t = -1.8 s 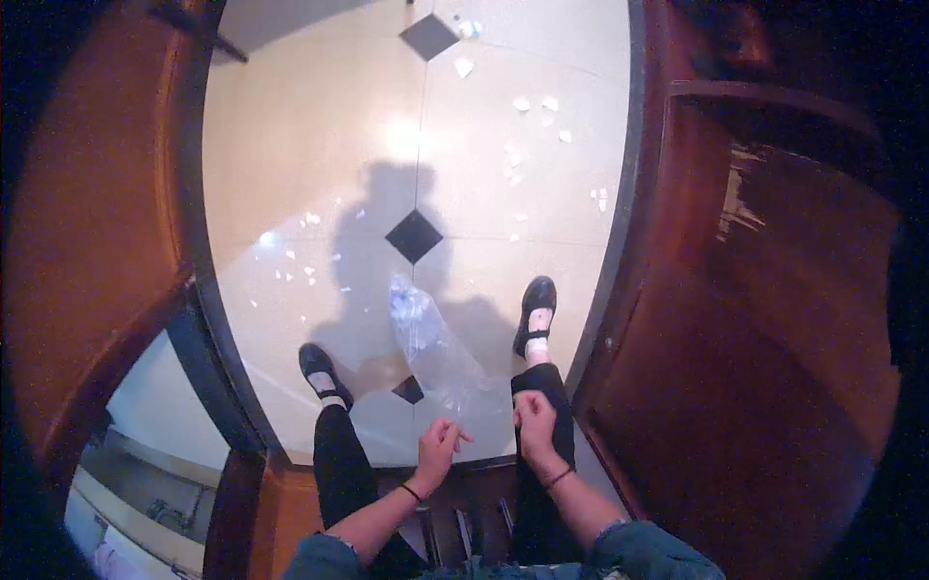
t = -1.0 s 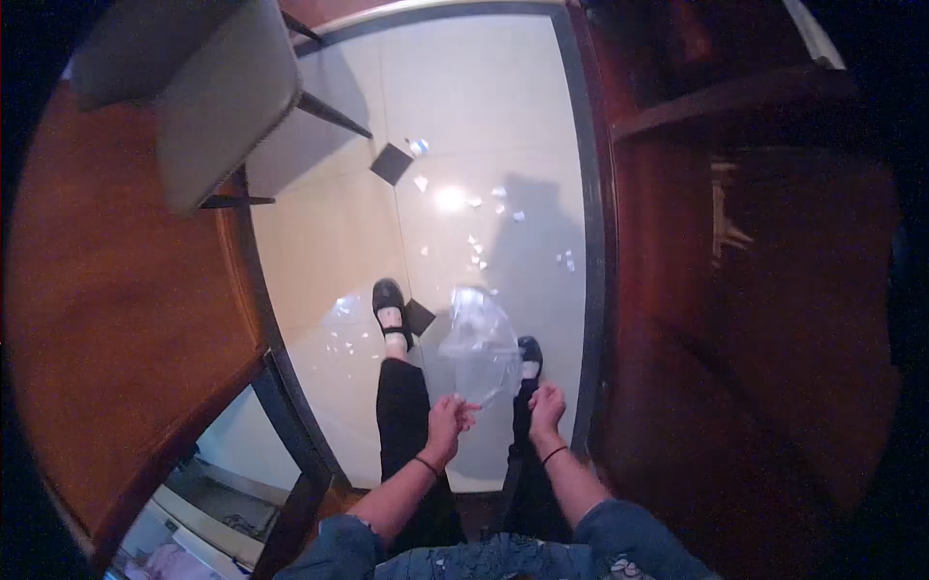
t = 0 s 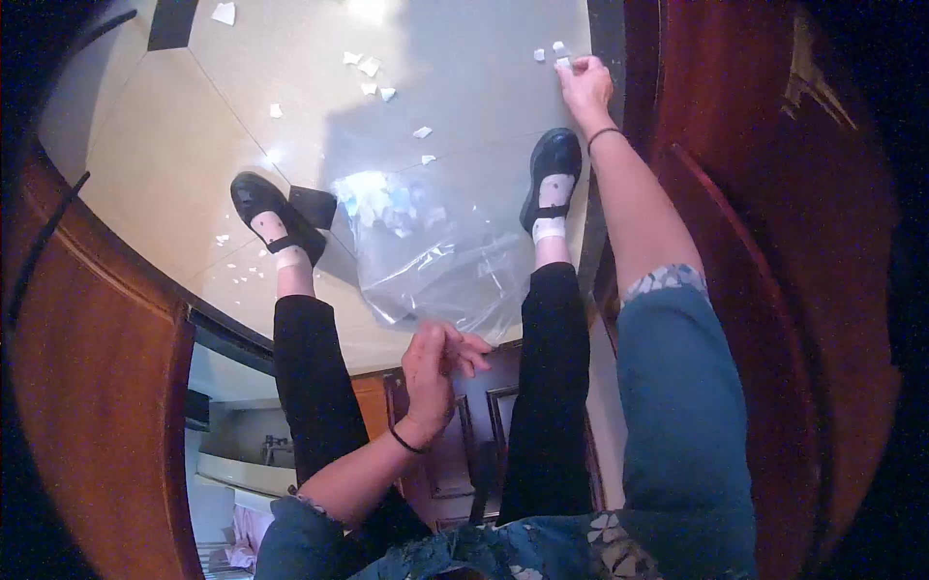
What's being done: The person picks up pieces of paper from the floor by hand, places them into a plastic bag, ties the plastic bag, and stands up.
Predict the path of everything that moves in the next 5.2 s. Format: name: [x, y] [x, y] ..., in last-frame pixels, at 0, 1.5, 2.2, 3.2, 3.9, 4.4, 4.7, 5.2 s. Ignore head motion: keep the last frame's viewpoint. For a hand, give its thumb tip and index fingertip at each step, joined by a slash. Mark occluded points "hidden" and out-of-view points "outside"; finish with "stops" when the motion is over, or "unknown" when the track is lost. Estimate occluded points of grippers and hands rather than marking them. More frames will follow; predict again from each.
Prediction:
clear plastic bag: [433, 254] [427, 241] [417, 245] [392, 234] [381, 236] [373, 236] [366, 235] [313, 223]
left hand: [438, 328]/[459, 340] [450, 300]/[470, 317] [448, 312]/[468, 326] [432, 308]/[455, 322] unknown
right hand: [561, 66]/[577, 65] [559, 51]/[574, 53] [532, 56]/[541, 61] outside outside outside [265, 28]/[286, 6] [232, 24]/[245, 6]

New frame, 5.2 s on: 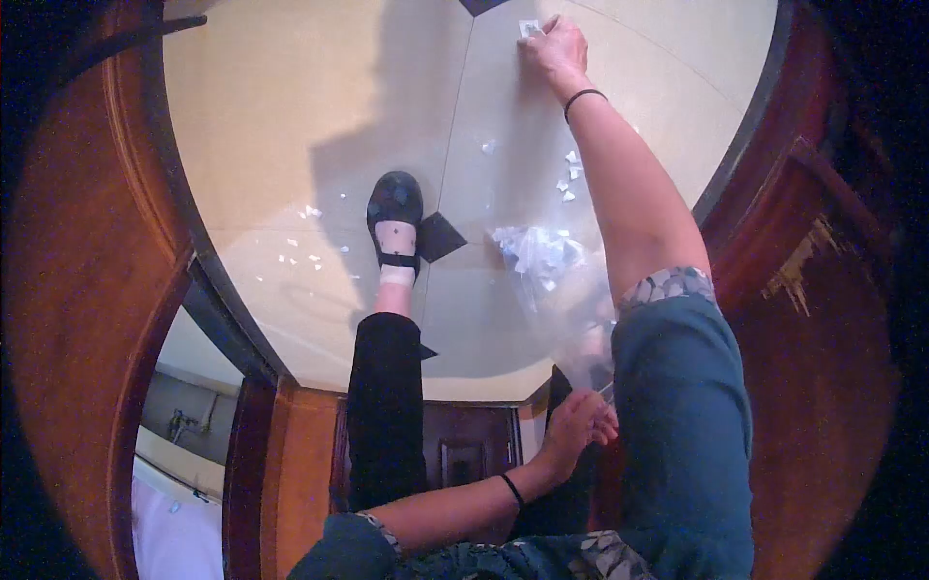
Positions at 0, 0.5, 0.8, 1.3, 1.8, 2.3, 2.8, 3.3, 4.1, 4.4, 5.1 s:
clear plastic bag: [559, 297] [584, 278] [571, 280] [561, 272] [596, 304] [599, 344] [600, 348] [589, 353] [576, 348] [578, 346] [601, 351]
blue and white paper piece: hidden outside outside outside [609, 51] [640, 129] [634, 148] [582, 176] [577, 197] [573, 192] [686, 381]
left hand: [603, 398]/[607, 408] [610, 402]/[615, 411] [610, 399]/[616, 410] [603, 394]/[613, 403] [615, 417]/[619, 429] [605, 428]/[607, 434] [603, 429]/[605, 437] [598, 431]/[601, 437] [597, 431]/[600, 436] [599, 428]/[600, 433] [593, 404]/[601, 413]
right hand: [530, 36]/[550, 34] outside outside outside [607, 57]/[614, 54] [645, 137]/[647, 128] [631, 161]/[633, 151] [582, 183]/[590, 174] [575, 203]/[585, 199] [573, 201]/[582, 192] [671, 363]/[684, 363]

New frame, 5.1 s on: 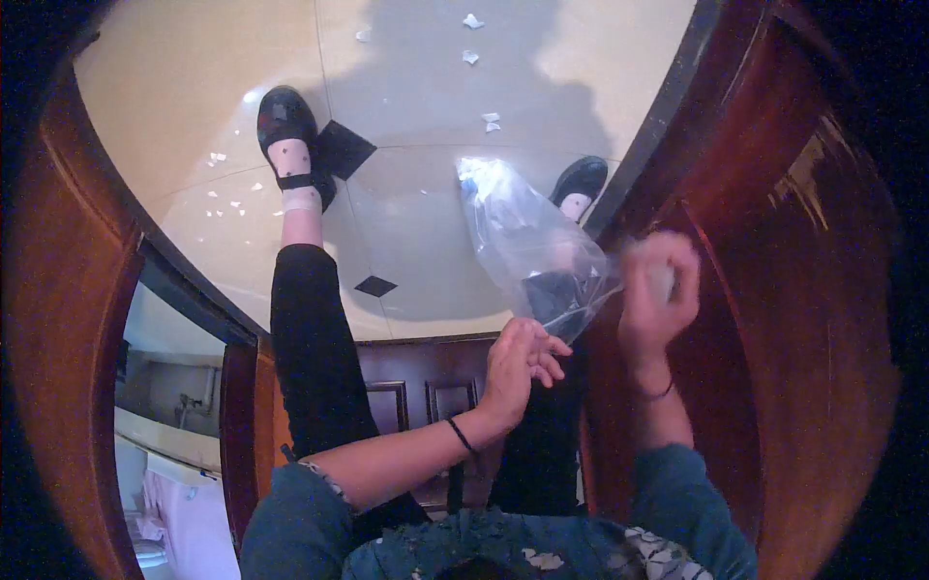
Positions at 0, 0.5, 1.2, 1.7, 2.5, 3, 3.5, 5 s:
clear plastic bag: [534, 246] [533, 256] [524, 259] [521, 255] [506, 252] [513, 249] [508, 235] [523, 211]
white paper scrap: [363, 35] [363, 35] [363, 35] [363, 35] [363, 35] [363, 35] [363, 35] [634, 111]
left hand: [529, 322]/[546, 335] [541, 345]/[550, 356] [547, 345]/[555, 357] [546, 340]/[555, 353] [553, 346]/[557, 349] [549, 340]/[559, 350] [545, 337]/[558, 349] [522, 304]/[547, 314]
right hand: [632, 251]/[652, 248] [608, 275]/[623, 262] [505, 129]/[500, 123] [500, 130]/[503, 128] [472, 61]/[483, 57] [472, 25]/[483, 22] [464, 34]/[473, 32] [625, 108]/[651, 120]

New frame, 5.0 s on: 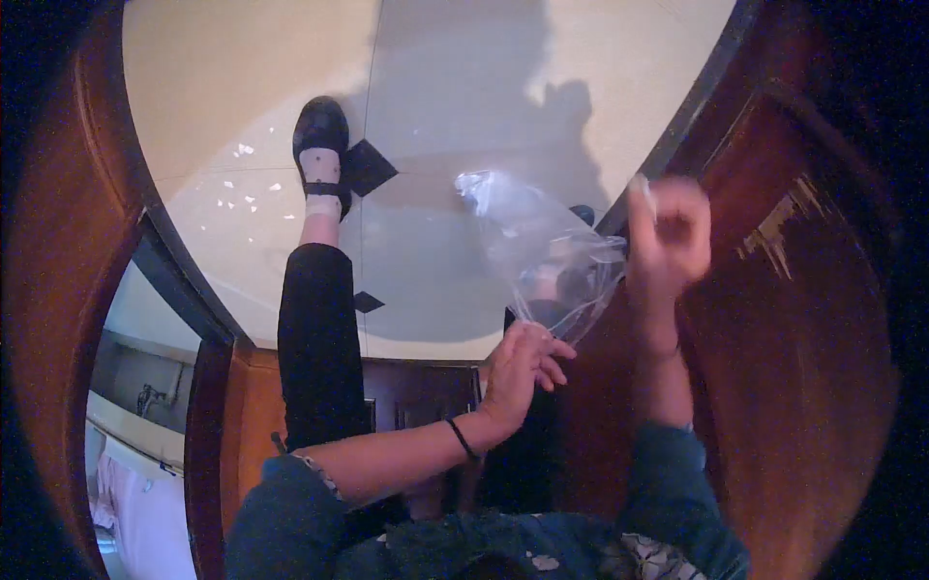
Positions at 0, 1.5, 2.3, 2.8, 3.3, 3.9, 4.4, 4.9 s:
clear plastic bag: [543, 254] [367, 181] [367, 334] [337, 324] [328, 323] [326, 308] [300, 316] [307, 316]
left hand: [535, 328]/[552, 338] [458, 309]/[468, 313] [380, 412]/[396, 428] [338, 347]/[351, 354] [331, 348]/[340, 353] [340, 362]/[353, 370] [312, 365]/[327, 380] [320, 365]/[332, 378]
right hand: [640, 193]/[656, 204] [507, 448]/[513, 450] [372, 245]/[372, 242] [423, 231]/[430, 223] [396, 205]/[401, 205] [258, 156]/[264, 146] [258, 152]/[259, 141] [249, 149]/[252, 143]

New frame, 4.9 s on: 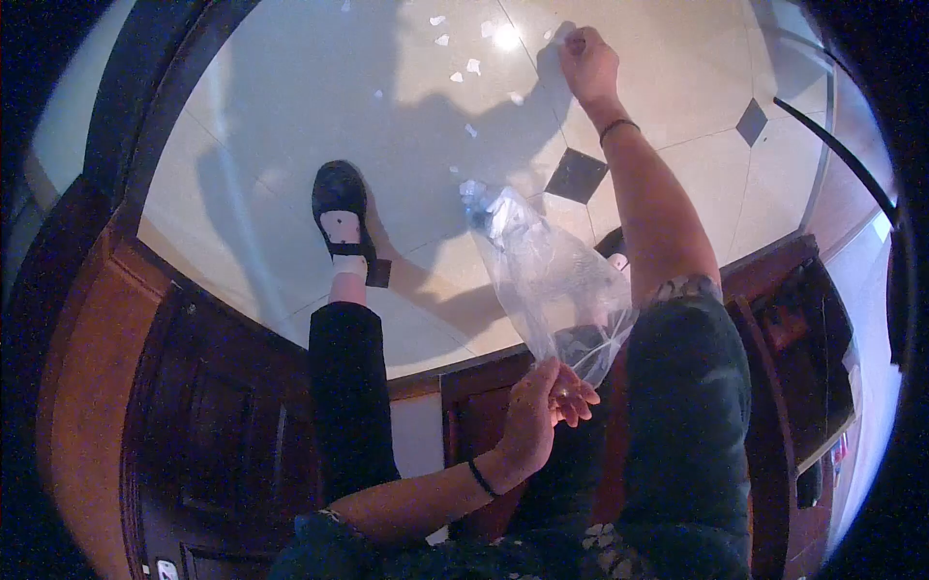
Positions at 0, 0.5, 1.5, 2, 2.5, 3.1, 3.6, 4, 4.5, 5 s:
clear plastic bag: [549, 283] [554, 282] [541, 284] [541, 290] [535, 285] [534, 281] stops
right hand: [569, 44]/[572, 42] [558, 43]/[568, 34] [521, 104]/[528, 97] [517, 102]/[520, 99] [479, 74]/[485, 61] [488, 42]/[500, 29] [482, 44]/[492, 34] [440, 31]/[444, 21] [447, 37]/[452, 32] [451, 51]/[455, 37]

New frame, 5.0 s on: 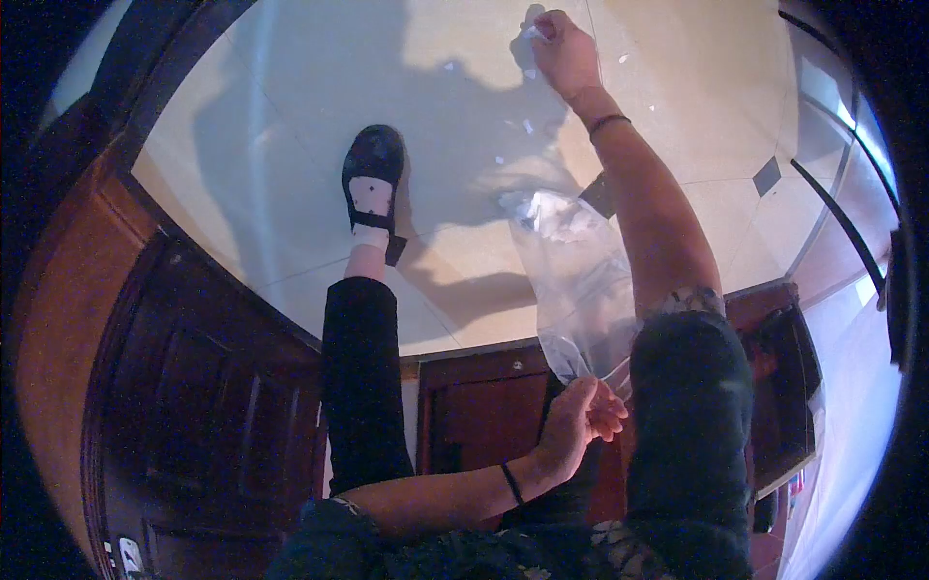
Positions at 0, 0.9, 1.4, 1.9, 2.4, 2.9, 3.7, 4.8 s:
clear plastic bag: [578, 287] [556, 273] [546, 271] [572, 295] [572, 306] [575, 311] [594, 304] [599, 309]
left hand: [592, 377]/[613, 398] [581, 372]/[604, 394] [583, 375]/[602, 393] [589, 393]/[610, 414] [594, 393]/[610, 406] [596, 397]/[611, 412] [603, 397]/[616, 415] [605, 392]/[620, 412]
right hand: [537, 36]/[544, 24] outside outside [524, 39]/[530, 27] [528, 79]/[534, 66] [528, 130]/[534, 129] [591, 147]/[591, 139] [634, 137]/[640, 135]

